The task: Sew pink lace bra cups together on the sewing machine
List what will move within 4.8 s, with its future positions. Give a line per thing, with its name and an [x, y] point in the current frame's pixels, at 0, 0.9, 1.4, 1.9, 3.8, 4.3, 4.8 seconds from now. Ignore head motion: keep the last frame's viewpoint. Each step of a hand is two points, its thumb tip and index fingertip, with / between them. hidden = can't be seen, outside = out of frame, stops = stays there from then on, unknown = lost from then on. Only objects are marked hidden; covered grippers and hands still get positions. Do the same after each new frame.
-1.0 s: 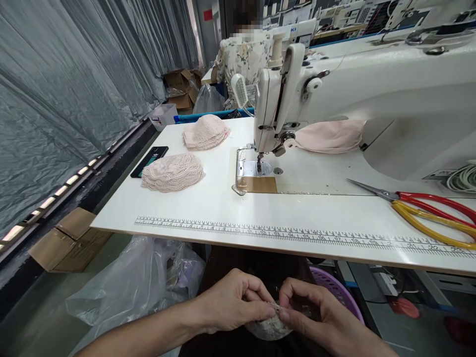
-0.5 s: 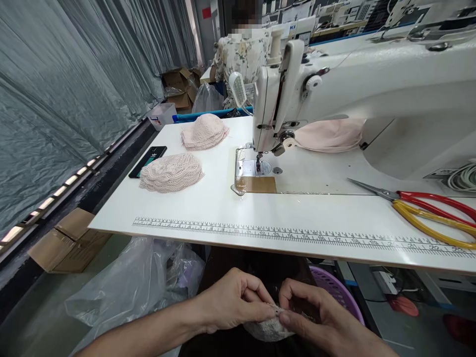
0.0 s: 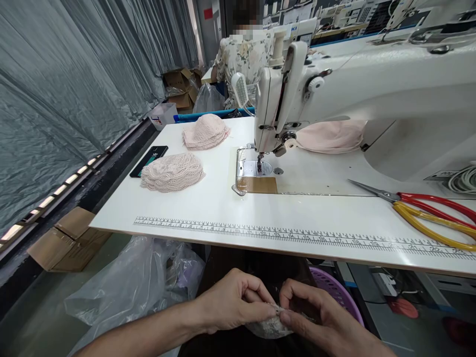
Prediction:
pink lace cup piece: [269, 324] [265, 278] [263, 295] [214, 173] [222, 179] stops
pink lace cup piece: hidden hidden hidden [338, 197] [294, 194] stops
left hand: [280, 313]/[275, 317] [265, 306]/[284, 278] [259, 280]/[250, 284] [227, 181]/[228, 193] [305, 160]/[317, 148] [309, 158]/[326, 144] [306, 161]/[322, 143]

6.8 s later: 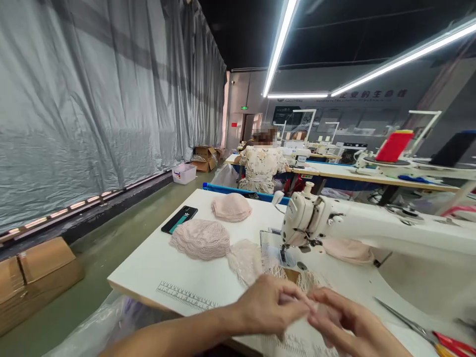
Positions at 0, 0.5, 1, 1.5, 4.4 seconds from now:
sheer mesh cup lining: [294, 327] outside outside outside [417, 290]
left hand: [307, 313]/[314, 318] [299, 340]/[318, 353] outside outside unknown
right hand: [302, 309]/[310, 326] [337, 337]/outside outside unknown

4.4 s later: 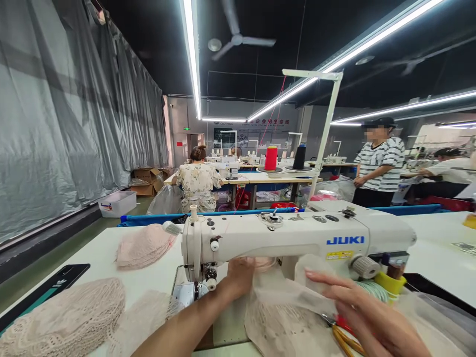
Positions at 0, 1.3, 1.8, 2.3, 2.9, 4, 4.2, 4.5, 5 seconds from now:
pink lace cup piece: [140, 325] [140, 325] [140, 325] [140, 325] [140, 325] [140, 325] [140, 325] [140, 325] [169, 347]
sheer mesh cup lining: [294, 293] [293, 326] stops

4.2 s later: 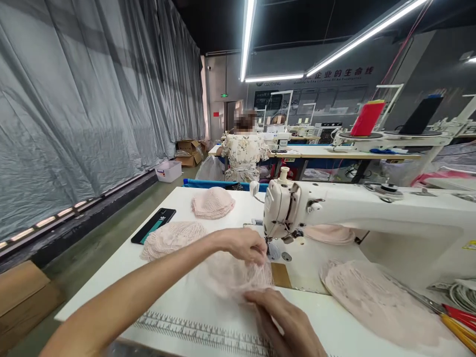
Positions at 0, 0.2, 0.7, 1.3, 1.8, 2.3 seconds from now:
pink lace cup piece: [238, 275] [238, 275] [263, 273] [262, 273] [265, 275] [267, 276]
sheer mesh cup lining: [232, 279] [232, 282] [246, 282] [245, 281] [247, 281] [250, 281]
left hand: [256, 265]/[253, 268] [249, 254]/[248, 260] [272, 259]/[266, 265] [268, 250]/[263, 257] stops
right hand: [264, 306]/[249, 298] [274, 279]/[270, 283] [293, 292]/[282, 289] [300, 277]/[286, 276] [300, 276]/[286, 275] unknown

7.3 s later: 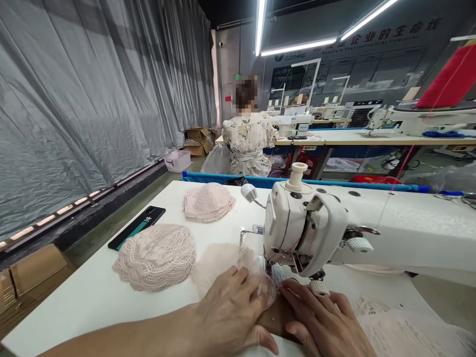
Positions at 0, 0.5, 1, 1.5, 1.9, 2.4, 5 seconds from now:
pink lace cup piece: [237, 273] [255, 310] [248, 305] [250, 286] [245, 287] [246, 286] [256, 331]
sheer mesh cup lining: [222, 270] [236, 307] [230, 303] [231, 285] [229, 283] [230, 283] [247, 334]
left hand: [283, 353]/[270, 294] [275, 352]/[254, 306] [266, 297]/[261, 283] outside/[272, 318] [273, 298]/[262, 315] [284, 355]/[266, 325] outside/[272, 351]
right hand: [289, 316]/[282, 288] [289, 328]/[281, 298] [280, 331]/[278, 292] [304, 319]/[303, 334] [293, 306]/[279, 310] [294, 326]/[281, 327] [291, 329]/[282, 305]

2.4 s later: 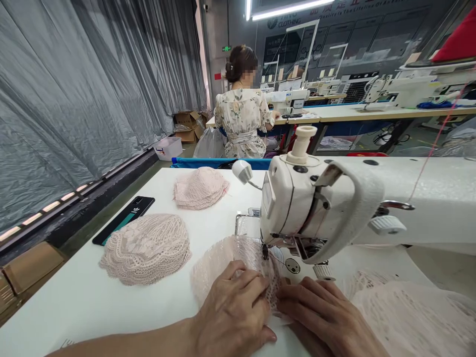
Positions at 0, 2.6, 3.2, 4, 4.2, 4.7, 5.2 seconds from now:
pink lace cup piece: [242, 273] [254, 317] [251, 311] [267, 274] [265, 273] stops
sheer mesh cup lining: [225, 272] [245, 320] [244, 327] [254, 274] [250, 268] stops
left hand: [282, 338]/[264, 310] [262, 356]/[270, 336] [252, 269]/[252, 276] [257, 278]/[262, 285] [288, 348]/[267, 319] [254, 304]/[252, 327] [258, 315]/[260, 321]
right hand: [294, 311]/[279, 311] [290, 311]/[280, 288] [289, 334]/[271, 307] [290, 352]/[278, 302] [306, 328]/[284, 329] [294, 324]/[279, 336] [291, 328]/[283, 341]

